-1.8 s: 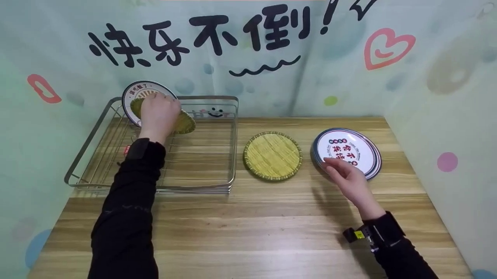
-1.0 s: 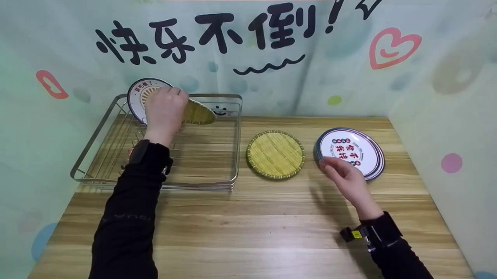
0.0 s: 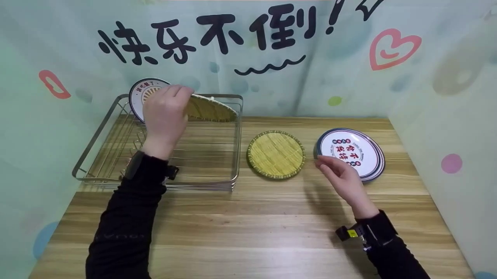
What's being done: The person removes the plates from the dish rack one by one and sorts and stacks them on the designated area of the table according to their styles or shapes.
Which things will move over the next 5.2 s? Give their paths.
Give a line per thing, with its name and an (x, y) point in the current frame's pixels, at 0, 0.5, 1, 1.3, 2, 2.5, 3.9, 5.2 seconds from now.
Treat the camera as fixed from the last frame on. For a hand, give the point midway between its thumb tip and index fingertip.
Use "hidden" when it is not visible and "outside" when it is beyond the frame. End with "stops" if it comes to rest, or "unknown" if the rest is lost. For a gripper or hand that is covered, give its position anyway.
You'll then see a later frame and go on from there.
yellow-green bamboo-pattern plate: (202, 108) (207, 106) (215, 106) (223, 108) (251, 123) (263, 136) (289, 125) (283, 144)
left hand: (182, 86) (173, 87) (180, 86) (188, 88) (215, 101) (232, 114) (227, 129) (218, 137)
right hand: (318, 156) (313, 157) (304, 155) (298, 152) (288, 144) (287, 147) (311, 139) (303, 152)

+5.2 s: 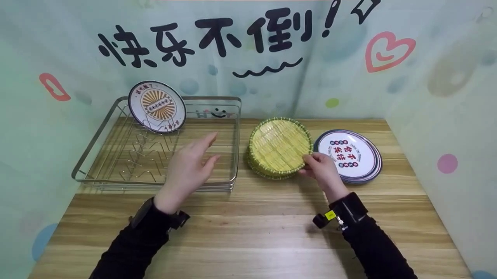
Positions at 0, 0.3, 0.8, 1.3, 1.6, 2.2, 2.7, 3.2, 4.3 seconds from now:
yellow-green bamboo-pattern plate: (281, 145) (279, 150) (279, 152) (277, 154) stops
left hand: (216, 138) (214, 140) (212, 142) (202, 141) (194, 138) (186, 123) (184, 113) (174, 96) (162, 78)
right hand: (301, 153) (299, 155) (297, 156) (298, 157) (299, 159) (300, 158) (297, 159) (297, 165) (301, 160)

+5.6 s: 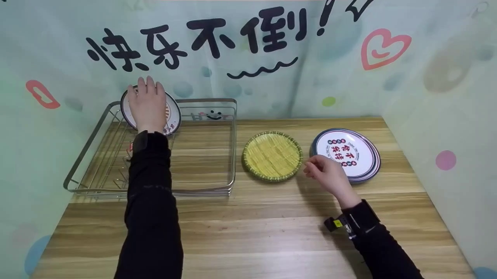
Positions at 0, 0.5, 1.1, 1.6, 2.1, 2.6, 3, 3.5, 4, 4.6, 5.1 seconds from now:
white plate with orange sunburst: (151, 110) (151, 110) (150, 110) (148, 114) (149, 115) (151, 107) (157, 102) (167, 98) (181, 103) (197, 111) (214, 117)
left hand: (155, 85) (160, 84) (166, 93) (160, 96) (149, 100) (145, 92) (145, 83) (157, 78) (176, 80) (184, 87) (195, 92)
right hand: (305, 159) (307, 157) (308, 155) (309, 154) (311, 149) (311, 148) (309, 149) (309, 149) (309, 149) (309, 149) (305, 150)

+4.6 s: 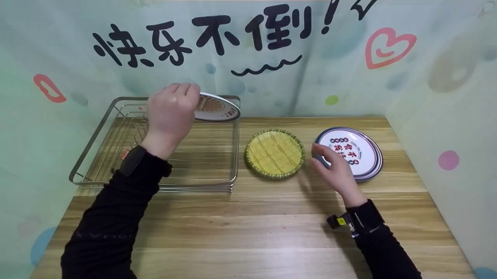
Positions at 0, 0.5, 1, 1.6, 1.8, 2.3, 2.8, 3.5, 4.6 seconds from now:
white plate with orange sunburst: (202, 106) (218, 111) (239, 122) (259, 137) (266, 138) (278, 136) (287, 132) (303, 132) (329, 140)
left hand: (188, 83) (200, 88) (217, 94) (238, 107) (241, 112) (247, 120) (228, 135) (212, 149) (191, 158)
right hand: (311, 147) (308, 148) (294, 146) (288, 141) (296, 140) (308, 138) (316, 139) (326, 143) (350, 152)

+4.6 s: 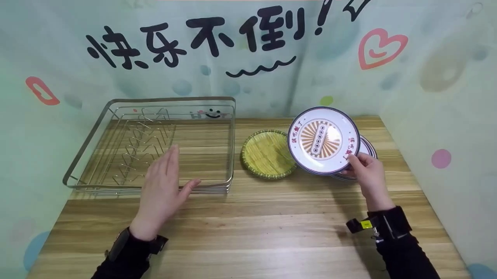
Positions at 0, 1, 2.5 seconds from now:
white plate with orange sunburst: (324, 140) (345, 150) (343, 152)
left hand: (186, 159) (177, 161) (167, 159)
right hand: (345, 151) (364, 159) (368, 160)

